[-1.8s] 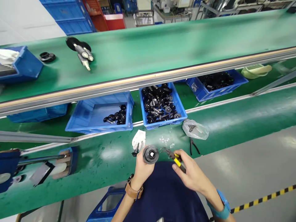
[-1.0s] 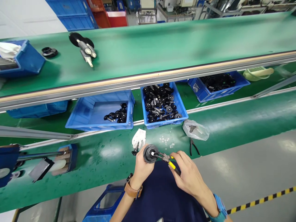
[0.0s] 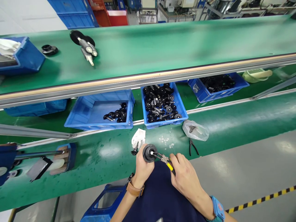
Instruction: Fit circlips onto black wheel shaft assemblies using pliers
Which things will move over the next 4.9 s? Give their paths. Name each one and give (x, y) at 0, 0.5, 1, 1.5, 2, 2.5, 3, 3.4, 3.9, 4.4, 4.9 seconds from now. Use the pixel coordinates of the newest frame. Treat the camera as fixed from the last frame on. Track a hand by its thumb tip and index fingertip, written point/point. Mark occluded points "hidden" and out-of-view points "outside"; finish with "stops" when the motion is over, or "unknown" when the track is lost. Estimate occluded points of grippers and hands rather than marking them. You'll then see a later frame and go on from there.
yellow-handled circlip pliers: (167, 162) (165, 163) (166, 161) (168, 161) (167, 161) (169, 160) (169, 160) (168, 161) (166, 161) (184, 147) (184, 145)
left hand: (151, 154)/(154, 149) (150, 154)/(153, 150) (155, 152)/(156, 149) (155, 153)/(157, 149) (154, 151)/(156, 149) (156, 152)/(157, 149) (155, 152)/(157, 149) (153, 152)/(156, 150) (152, 152)/(155, 149) (156, 149)/(151, 145) (158, 151)/(156, 150)
right hand: (175, 167)/(169, 157) (172, 169)/(167, 158) (172, 163)/(169, 154) (176, 166)/(170, 154) (174, 166)/(171, 163) (175, 165)/(173, 163) (177, 166)/(174, 163) (177, 169)/(173, 164) (173, 168)/(169, 163) (180, 149)/(183, 150) (182, 146)/(186, 144)

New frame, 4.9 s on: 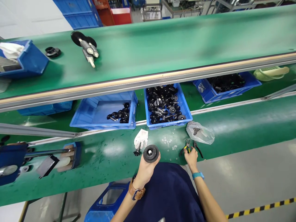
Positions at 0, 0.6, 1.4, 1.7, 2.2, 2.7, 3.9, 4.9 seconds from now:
black wheel shaft assembly: (151, 154) (155, 151) (153, 130) (149, 132) (128, 126) (116, 117) hidden hidden
black wheel shaft assembly: (138, 152) (138, 152) (138, 152) (138, 152) (138, 152) (138, 152) (138, 152) (144, 152)
left hand: (161, 155)/(158, 153) (164, 152)/(160, 155) (159, 132)/(157, 129) (155, 135)/(153, 129) (134, 126)/(133, 125) (121, 117)/(120, 116) (129, 141)/(129, 141) (144, 147)/(145, 145)
right hand: (185, 148)/(190, 146) (185, 152)/(188, 151) (183, 159)/(185, 157) (180, 155)/(181, 154) (176, 153)/(176, 151) (177, 152)/(177, 151) (172, 119)/(171, 119) (147, 158)/(148, 145)

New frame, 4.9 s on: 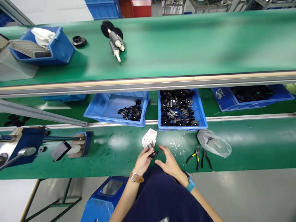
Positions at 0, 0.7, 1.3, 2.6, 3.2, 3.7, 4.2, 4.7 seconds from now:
black wheel shaft assembly: (153, 153) (167, 159) (170, 163) (150, 138) stops
black wheel shaft assembly: hidden hidden hidden hidden (125, 114) (127, 110) (165, 159) (169, 163)
left hand: (154, 148)/(154, 146) (165, 164)/(166, 160) (168, 167)/(170, 164) (124, 115)/(125, 115) (130, 112)/(127, 110) (130, 114)/(127, 108) (162, 160)/(162, 158) (167, 166)/(166, 164)
right hand: (156, 160)/(158, 146) (182, 156)/(172, 158) (176, 178)/(172, 154) (164, 150)/(162, 150) (165, 150)/(164, 149) (168, 149)/(165, 145) (188, 155)/(173, 141) (192, 172)/(180, 147)

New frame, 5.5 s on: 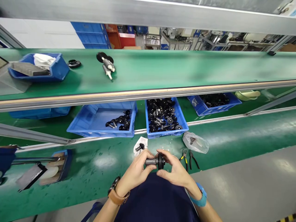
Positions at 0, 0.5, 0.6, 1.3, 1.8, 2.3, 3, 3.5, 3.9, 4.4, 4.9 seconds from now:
black wheel shaft assembly: (156, 162) (158, 162) (158, 163) (158, 166) (157, 164) (159, 165) (129, 143) (134, 144) (133, 144) (130, 147) (126, 149)
black-handled circlip pliers: (192, 158) (192, 158) (192, 158) (192, 158) (192, 158) (192, 158) (192, 158) (192, 158) (192, 158) (193, 159) (174, 162)
left hand: (154, 164)/(153, 161) (155, 164)/(155, 163) (155, 165)/(156, 165) (155, 167)/(155, 165) (154, 166)/(155, 165) (155, 167)/(156, 165) (130, 144)/(127, 146) (129, 150)/(129, 149) (135, 146)/(133, 146) (131, 148)/(127, 147) (128, 149)/(126, 148)
right hand: (158, 174)/(157, 150) (158, 174)/(157, 151) (157, 175)/(157, 151) (173, 160)/(162, 151) (167, 165)/(162, 151) (160, 168)/(157, 163) (172, 133)/(170, 132) (173, 123)/(176, 121) (178, 148)/(179, 148) (190, 160)/(192, 159) (172, 164)/(171, 166)

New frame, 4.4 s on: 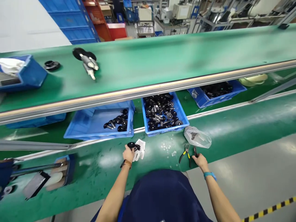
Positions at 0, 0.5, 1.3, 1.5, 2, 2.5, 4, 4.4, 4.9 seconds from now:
black wheel shaft assembly: (131, 146) (126, 149) (147, 164) (147, 173) (149, 178) (150, 177) (151, 173) (142, 154) (128, 145)
black-handled circlip pliers: (195, 154) (175, 160) (166, 168) (167, 173) (168, 179) (168, 179) (168, 175) (177, 156) (179, 145)
left hand: (132, 148)/(128, 147) (129, 148)/(127, 148) (157, 166)/(152, 163) (158, 173)/(151, 171) (158, 180)/(152, 175) (157, 180)/(152, 175) (157, 177)/(153, 173) (146, 156)/(144, 154) (130, 144)/(127, 144)
right hand: (192, 154)/(194, 153) (174, 161)/(173, 163) (170, 170)/(166, 160) (172, 173)/(167, 164) (175, 180)/(169, 170) (176, 180)/(169, 170) (176, 177)/(174, 175) (173, 155)/(174, 161) (176, 146)/(179, 145)

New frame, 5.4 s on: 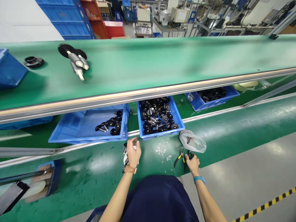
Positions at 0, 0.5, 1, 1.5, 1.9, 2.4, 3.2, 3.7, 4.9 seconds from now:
black wheel shaft assembly: hidden hidden hidden (158, 140) (154, 171) (157, 176) (137, 168) (144, 167) (146, 162)
left hand: (137, 142)/(137, 138) (162, 127)/(162, 124) (162, 128)/(163, 125) (155, 142)/(157, 139) (151, 174)/(152, 171) (153, 178)/(155, 174) (146, 171)/(146, 169) (154, 170)/(152, 171) (155, 163)/(153, 170)
right hand: (187, 154)/(191, 154) (183, 162)/(182, 160) (179, 162)/(177, 161) (175, 155)/(173, 143) (174, 165)/(160, 150) (173, 174)/(161, 160) (162, 152)/(165, 149) (161, 151)/(163, 149) (157, 150)/(157, 151)

